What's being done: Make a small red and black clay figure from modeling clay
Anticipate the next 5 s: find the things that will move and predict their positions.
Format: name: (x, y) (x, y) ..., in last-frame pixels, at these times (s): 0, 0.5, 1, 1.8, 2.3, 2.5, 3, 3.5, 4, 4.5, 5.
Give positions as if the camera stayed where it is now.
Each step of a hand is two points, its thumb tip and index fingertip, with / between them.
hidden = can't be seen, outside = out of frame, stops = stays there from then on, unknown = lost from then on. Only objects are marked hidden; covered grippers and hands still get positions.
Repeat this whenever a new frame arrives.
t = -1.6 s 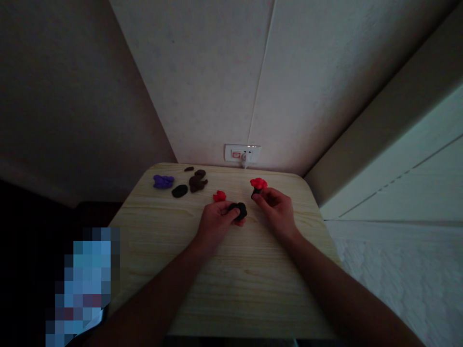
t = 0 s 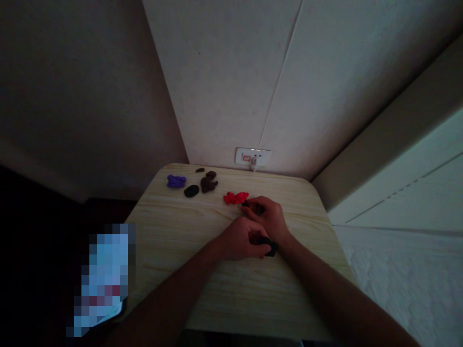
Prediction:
large lump of black clay: (268, 247) (268, 246) (269, 246) (270, 247) (269, 239) (266, 233) (259, 219) (257, 211) (261, 213) (262, 214) (260, 209)
red clay piece with black stem: (243, 199) (240, 203) (242, 202) (241, 204) (240, 205) stops
left hand: (270, 251)/(271, 249) (270, 249)/(273, 248) (271, 250)/(272, 248) (271, 251)/(273, 248) (273, 244)/(271, 241) (271, 236)/(268, 231) (266, 219)/(262, 217) (258, 211)/(254, 203) (259, 216)/(257, 213) (259, 216)/(257, 216) (259, 215)/(255, 210)
right hand: (244, 209)/(245, 206) (243, 211)/(244, 209) (245, 212)/(245, 207) (245, 213)/(247, 209) (248, 214)/(247, 210) (252, 216)/(249, 209) (260, 203)/(257, 207) (257, 214)/(255, 221) (258, 215)/(260, 221) (257, 214)/(259, 223) (258, 210)/(258, 219)

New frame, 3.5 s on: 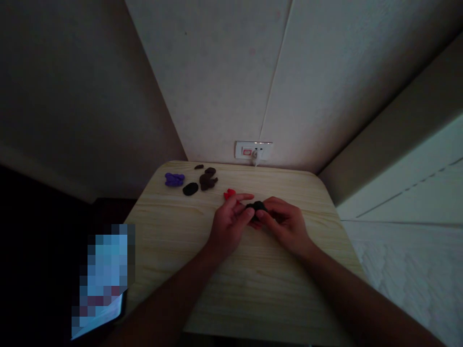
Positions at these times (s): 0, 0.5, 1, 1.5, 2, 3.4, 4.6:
left hand: (257, 209)/(254, 201) (260, 215)/(257, 211) (260, 215)/(258, 214) (260, 213)/(255, 208) (259, 215)/(258, 213) (261, 217)/(256, 222) (258, 220)/(255, 232)
right hand: (257, 212)/(256, 220) (258, 214)/(262, 219) (257, 212)/(260, 221) (258, 208)/(259, 217) (260, 211)/(264, 226) (260, 214)/(259, 232) (258, 217)/(260, 237)

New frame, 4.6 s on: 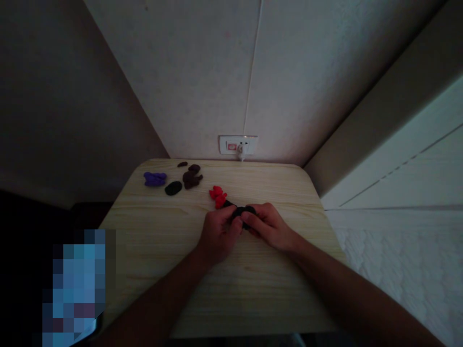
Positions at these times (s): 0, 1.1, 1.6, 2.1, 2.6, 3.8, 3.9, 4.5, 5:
left hand: (243, 217)/(241, 230) (239, 214)/(236, 233) (237, 213)/(234, 229) (235, 211)/(234, 227) (239, 211)/(237, 222) (243, 213)/(237, 231) (243, 213)/(239, 230) (241, 211)/(239, 228) (245, 207)/(245, 219)
right hand: (242, 214)/(245, 234) (240, 215)/(240, 231) (238, 214)/(238, 229) (237, 217)/(238, 234) (243, 209)/(244, 225) (242, 213)/(249, 225) (243, 213)/(250, 225) (243, 211)/(246, 224) (248, 204)/(248, 218)

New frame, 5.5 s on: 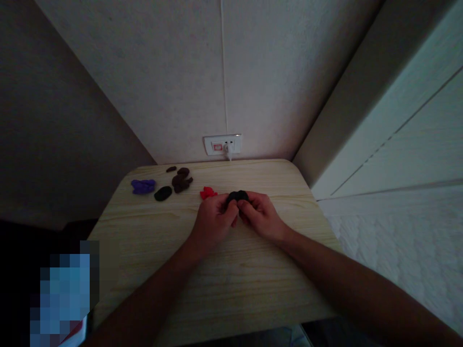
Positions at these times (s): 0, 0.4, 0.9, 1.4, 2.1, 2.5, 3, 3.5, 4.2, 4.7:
large lump of black clay: (238, 200) (234, 203) (234, 212) (220, 222) (217, 219) (215, 225) stops
left hand: (238, 203)/(236, 217) (229, 206)/(232, 223) (219, 200)/(228, 214) (194, 189)/(235, 185) (193, 195)/(227, 182) (195, 190)/(235, 184) (192, 191)/(238, 185) (192, 189)/(235, 179) stops
right hand: (234, 203)/(235, 214) (231, 205)/(231, 218) (228, 208)/(233, 223) (215, 222)/(239, 232) (216, 217)/(230, 225) (214, 225)/(233, 235) (211, 226)/(213, 224) (209, 224)/(219, 231) (209, 224)/(213, 225) (208, 223)/(208, 215)

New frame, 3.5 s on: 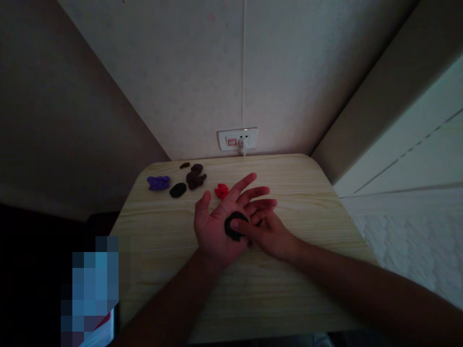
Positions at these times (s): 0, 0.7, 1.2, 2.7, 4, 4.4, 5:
left hand: (211, 186)/(255, 176) (214, 185)/(254, 175) (212, 185)/(252, 174) (205, 186)/(243, 173) (216, 188)/(255, 174) (212, 195)/(242, 170) (223, 189)/(256, 183)
right hand: (230, 223)/(238, 230) (229, 224)/(231, 224) (228, 223)/(226, 213) (230, 222)/(248, 233) (226, 221)/(224, 215) (227, 216)/(232, 230) (235, 219)/(247, 216)

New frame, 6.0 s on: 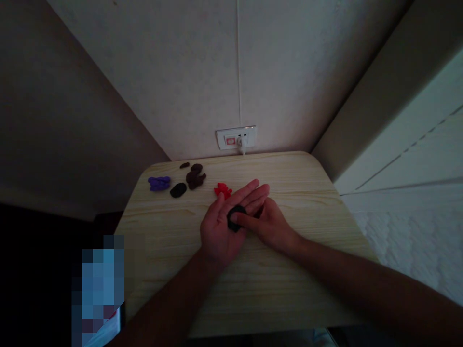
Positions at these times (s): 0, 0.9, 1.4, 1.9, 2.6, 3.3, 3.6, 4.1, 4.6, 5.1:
large lump of black clay: (237, 218) (233, 215) (234, 217) (235, 216) (236, 221) (238, 221) (239, 222) (239, 225) (238, 228) (237, 231)
left hand: (223, 188)/(258, 183) (232, 202)/(243, 182) (223, 195)/(252, 188) (219, 190)/(253, 181) (214, 198)/(249, 180) (231, 196)/(260, 186) (238, 199)/(262, 185) (255, 229)/(266, 193) (241, 220)/(261, 193) (225, 222)/(249, 186)
right hand: (230, 216)/(227, 207) (232, 212)/(232, 210) (230, 218)/(232, 211) (227, 215)/(230, 204) (235, 223)/(241, 217) (230, 220)/(243, 220) (231, 222)/(242, 221) (241, 236)/(243, 235) (237, 235)/(238, 233) (227, 236)/(237, 235)

